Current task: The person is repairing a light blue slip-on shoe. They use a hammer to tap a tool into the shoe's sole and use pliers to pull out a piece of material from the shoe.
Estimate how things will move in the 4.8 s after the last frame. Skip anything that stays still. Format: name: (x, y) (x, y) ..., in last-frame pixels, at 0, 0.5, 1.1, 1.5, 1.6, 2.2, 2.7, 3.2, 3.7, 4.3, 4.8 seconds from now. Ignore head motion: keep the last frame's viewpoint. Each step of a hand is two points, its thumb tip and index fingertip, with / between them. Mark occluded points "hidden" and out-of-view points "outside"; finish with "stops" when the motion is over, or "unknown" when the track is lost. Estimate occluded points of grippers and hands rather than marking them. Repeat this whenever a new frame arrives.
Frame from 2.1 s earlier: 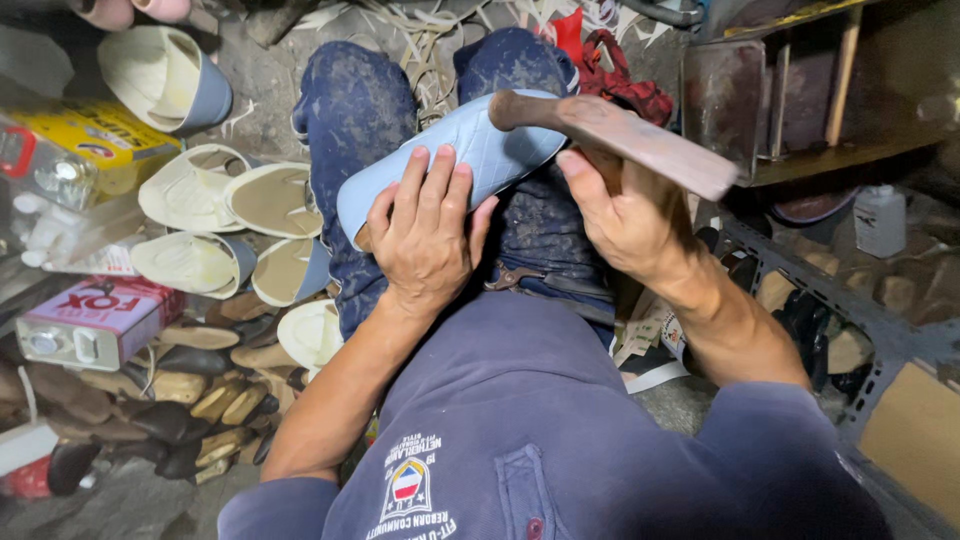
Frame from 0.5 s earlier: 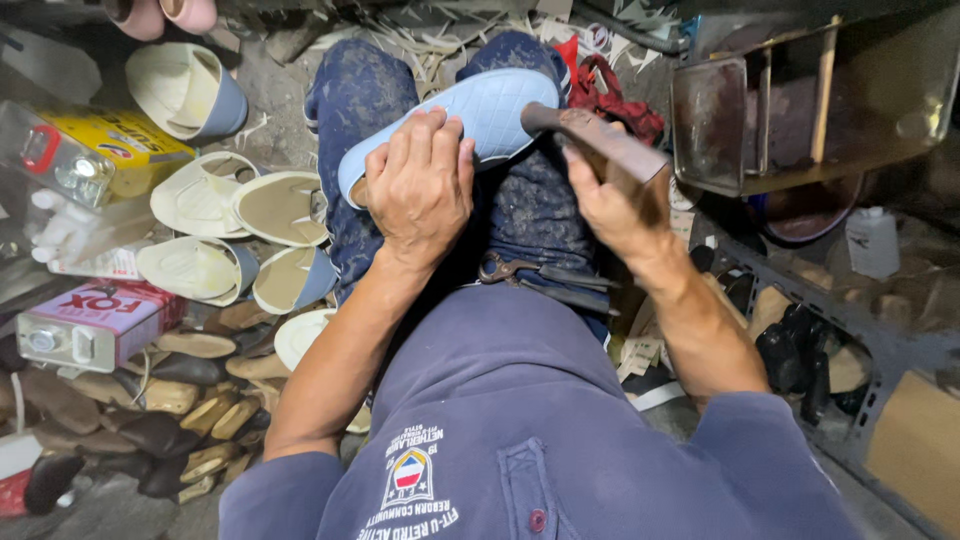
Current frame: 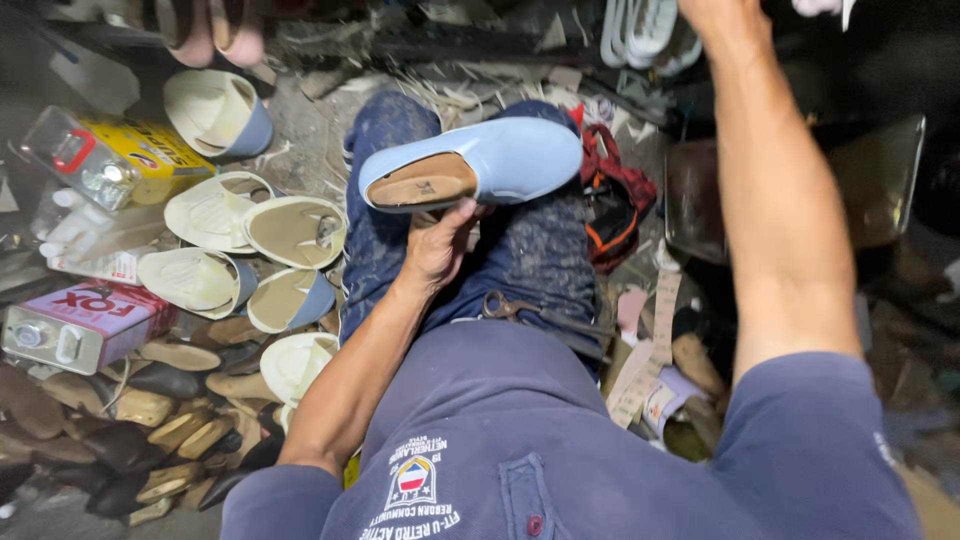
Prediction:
light blue slip-on shoe on a wooden last: (471, 165) (451, 178) (445, 177) (454, 170) (454, 169) (453, 166) (454, 174) (460, 221) (412, 193) (413, 200) (425, 208)
metal pincer pliers: (540, 320) (526, 320) (586, 317) (569, 258) (567, 262) (566, 260) (567, 262) (575, 223) (504, 249) (467, 212) (499, 236)
left hand: (472, 197)/(468, 193) (389, 154)/(463, 136) (370, 167)/(460, 135) (382, 158)/(471, 132) (381, 155)/(471, 131) (383, 154)/(470, 133) (387, 159)/(467, 133) (483, 178)/(464, 128) (419, 193)/(396, 128) (390, 211)/(411, 159) (433, 246)/(444, 178)
right hand: outside (552, 299)/(564, 302) (608, 306)/(570, 301) (566, 262)/(549, 272) (567, 262)/(549, 273) (565, 261)/(547, 272) (564, 263)/(547, 273) (560, 256)/(558, 250) (508, 272)/(506, 272) (497, 240)/(483, 241) (581, 252)/(523, 216)

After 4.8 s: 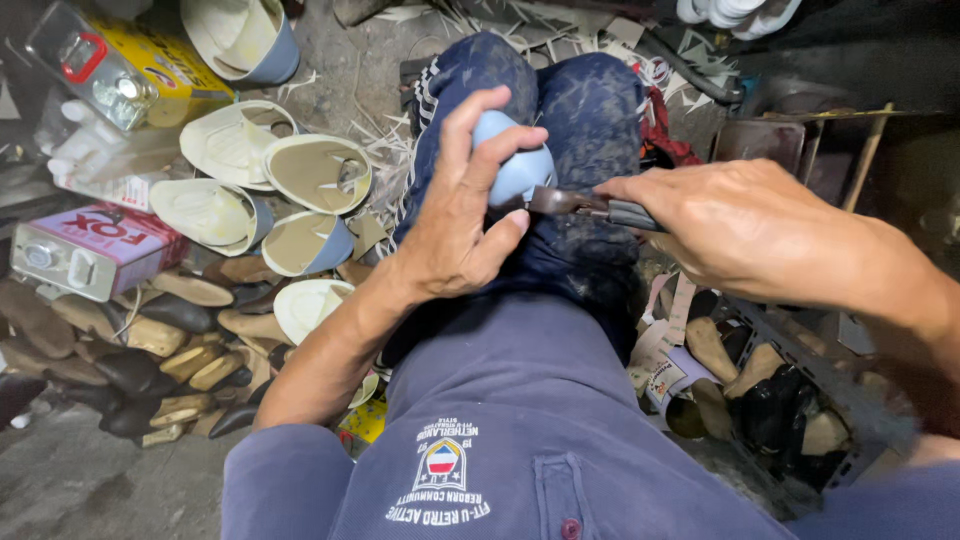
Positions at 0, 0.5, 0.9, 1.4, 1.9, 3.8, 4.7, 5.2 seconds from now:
light blue slip-on shoe on a wooden last: (513, 165) (509, 167) (511, 161) (511, 175) (513, 171) (524, 139) (521, 148) (509, 153)
cobbler's hammer with wooden handle: hidden hidden hidden hidden hidden outside (634, 152) (676, 134)
metal pincer pliers: (593, 206) (583, 233) (582, 213) (573, 246) (566, 225) (588, 279) stops
left hand: (516, 210)/(540, 132) (510, 199)/(529, 146) (511, 188)/(528, 138) (513, 205)/(532, 152) (507, 195)/(523, 149) (553, 149)/(541, 89) (553, 165)/(544, 92) (537, 166)/(527, 97)
right hand: (670, 231)/(608, 183) (651, 246)/(622, 208) (635, 232)/(583, 195) (610, 276)/(600, 231) (595, 254)/(574, 221) outside/(771, 24) (618, 163)/(593, 153) (633, 153)/(628, 167)

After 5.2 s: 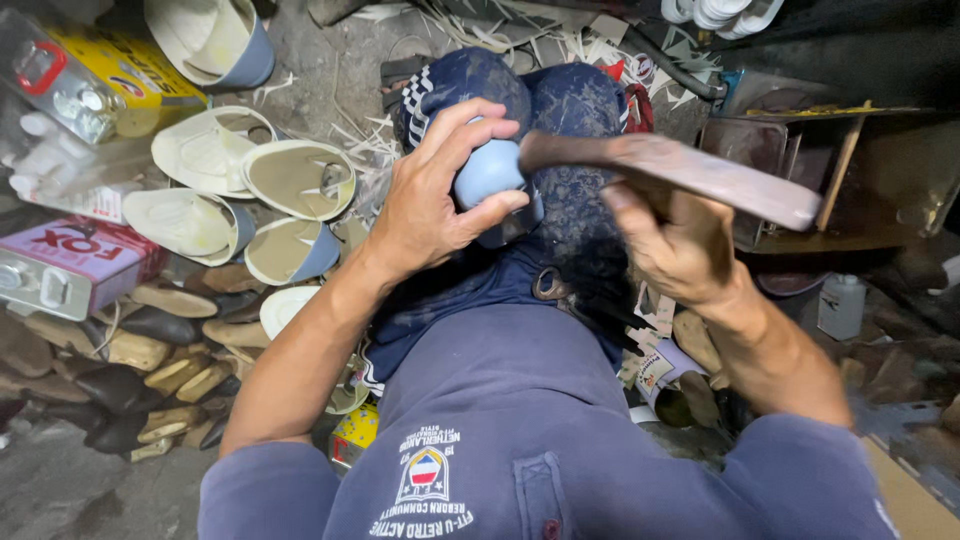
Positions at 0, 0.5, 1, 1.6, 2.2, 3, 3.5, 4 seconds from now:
light blue slip-on shoe on a wooden last: (495, 183) (525, 184) (541, 173) (536, 176) (527, 186) (529, 179) (519, 188) (468, 200)
cobbler's hammer with wooden handle: (663, 165) (652, 161) (549, 209) (557, 213) (647, 172) (685, 192) (592, 185) (696, 179)
left hand: (524, 196)/(512, 127) (482, 178)/(467, 134) (503, 167)/(486, 125) (499, 163)/(482, 128) (411, 139)/(491, 106) (407, 142)/(491, 111) (408, 145)/(492, 115) (438, 147)/(554, 65)
right hand: (621, 184)/(615, 195) (609, 217)/(609, 193) (534, 221)/(540, 198) (540, 210)/(532, 190) (623, 190)/(605, 144) (581, 217)/(608, 173) (552, 182)/(542, 174) (654, 199)/(666, 187)

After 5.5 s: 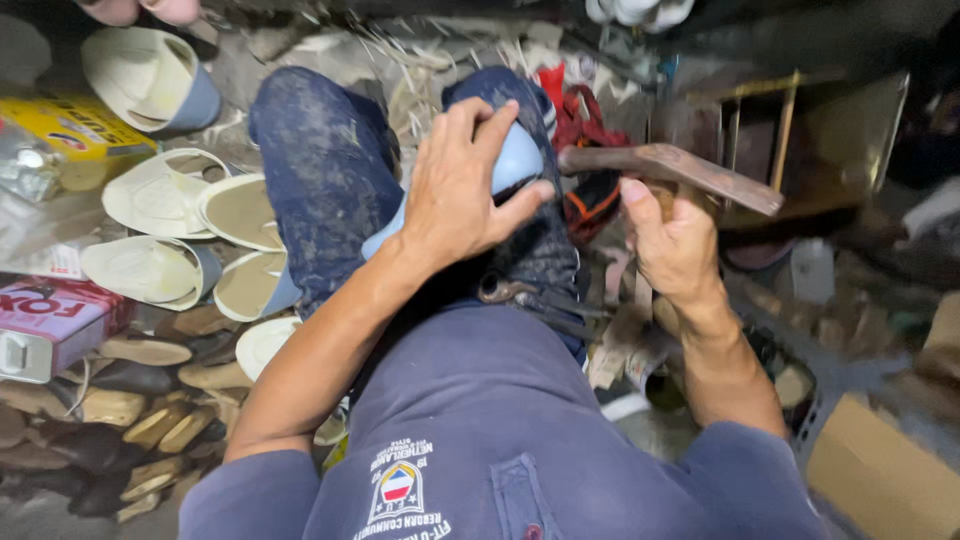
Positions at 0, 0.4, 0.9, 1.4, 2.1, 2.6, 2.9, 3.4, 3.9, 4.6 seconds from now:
light blue slip-on shoe on a wooden last: (468, 183) (468, 178) (465, 182) (492, 249) (432, 177) (426, 175) (426, 172) (479, 192) (504, 174) (505, 174)
cobbler's hammer with wooden handle: (672, 168) (615, 182) (637, 169) (674, 158) (624, 198) (584, 177) (799, 197) (673, 173) (677, 176) (633, 162)
left hand: (541, 188)/(511, 102) (539, 182)/(504, 82) (539, 182)/(498, 80) (551, 286)/(538, 170) (487, 193)/(476, 141) (488, 192)/(477, 144) (481, 187)/(470, 139) (504, 187)/(492, 121) (558, 184)/(499, 84) (553, 186)/(497, 86)
right hand: (633, 178)/(623, 180) (586, 194)/(590, 168) (621, 174)/(617, 197) (644, 165)/(638, 193) (601, 220)/(604, 181) (554, 191)/(549, 155) (709, 259)/(716, 218) (646, 193)/(655, 181) (643, 192)/(639, 190) (615, 167)/(603, 140)

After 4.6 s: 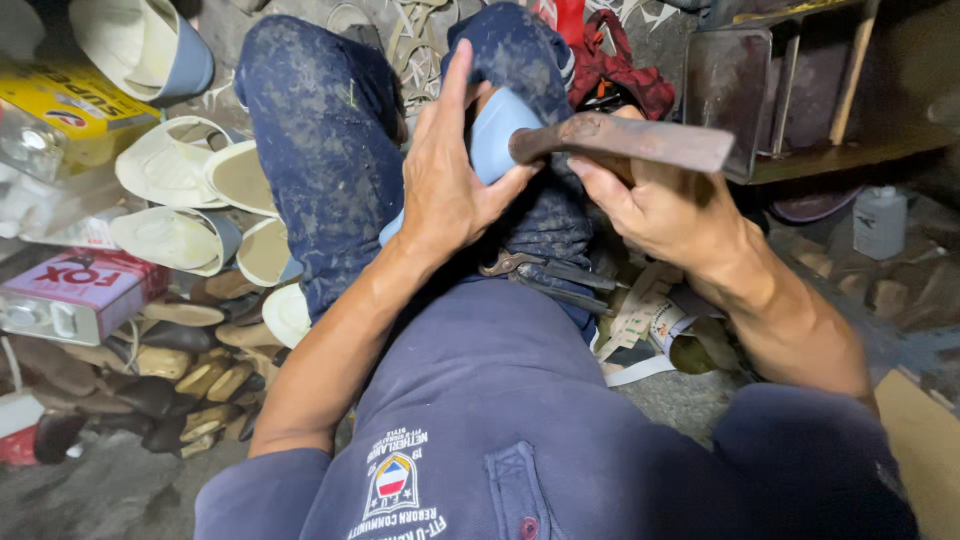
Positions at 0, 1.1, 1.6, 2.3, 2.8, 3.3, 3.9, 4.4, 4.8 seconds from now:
light blue slip-on shoe on a wooden last: (477, 156) (408, 183) (387, 188) (372, 185) (368, 183) (368, 166) (328, 169) (345, 178) (360, 187)
cobbler's hammer with wooden handle: (618, 141) (635, 144) (501, 185) (553, 177) (574, 157) (528, 135) (400, 149) (406, 147) (364, 134)
left hand: (535, 165)/(458, 53) (441, 203)/(393, 132) (428, 210)/(376, 144) (397, 215)/(350, 147) (385, 213)/(339, 141) (325, 197)/(291, 116) (309, 207)/(274, 134) (322, 220)/(277, 116) (334, 228)/(285, 122)
right hand: (594, 149)/(583, 113) (583, 175)/(593, 159) (433, 223)/(413, 186) (488, 200)/(479, 161) (507, 185)/(508, 233) (485, 164)/(496, 181) (360, 172)/(346, 148) (350, 179)/(355, 157) (333, 152)/(322, 126)

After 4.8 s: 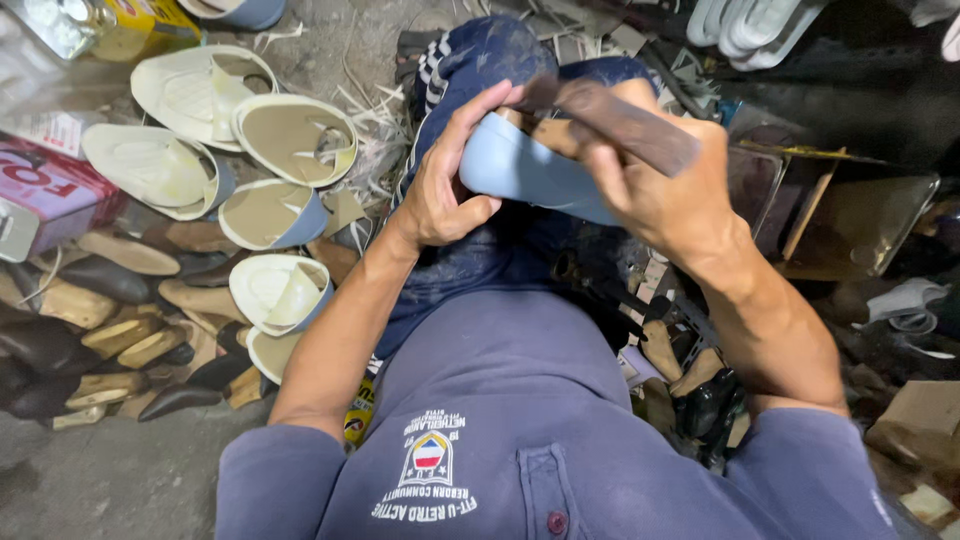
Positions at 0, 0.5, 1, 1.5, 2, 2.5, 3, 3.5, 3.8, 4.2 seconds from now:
light blue slip-on shoe on a wooden last: (547, 165) (545, 158) (554, 232) (591, 134) (591, 122) (601, 128) (617, 126) (572, 111) (560, 140) (542, 121)
cobbler's hammer with wooden handle: (612, 120) (613, 187) (726, 199) (666, 323) (692, 240) (756, 189) (917, 136) hidden hidden hidden
left hand: (497, 195)/(507, 85) (502, 191)/(517, 106) (522, 253)/(527, 187) (533, 186)/(506, 106) (576, 176)/(576, 102) (613, 169)/(605, 120) (615, 223)/(616, 180) (560, 152)/(558, 99) (529, 99)/(591, 95) (487, 86)/(566, 89)
right hand: (576, 126)/(565, 100) (597, 188)/(594, 180) (684, 202)/(685, 187) (633, 287)/(647, 313) (655, 239)/(625, 206) (727, 175)/(740, 150) (858, 72)/(833, 134) unknown

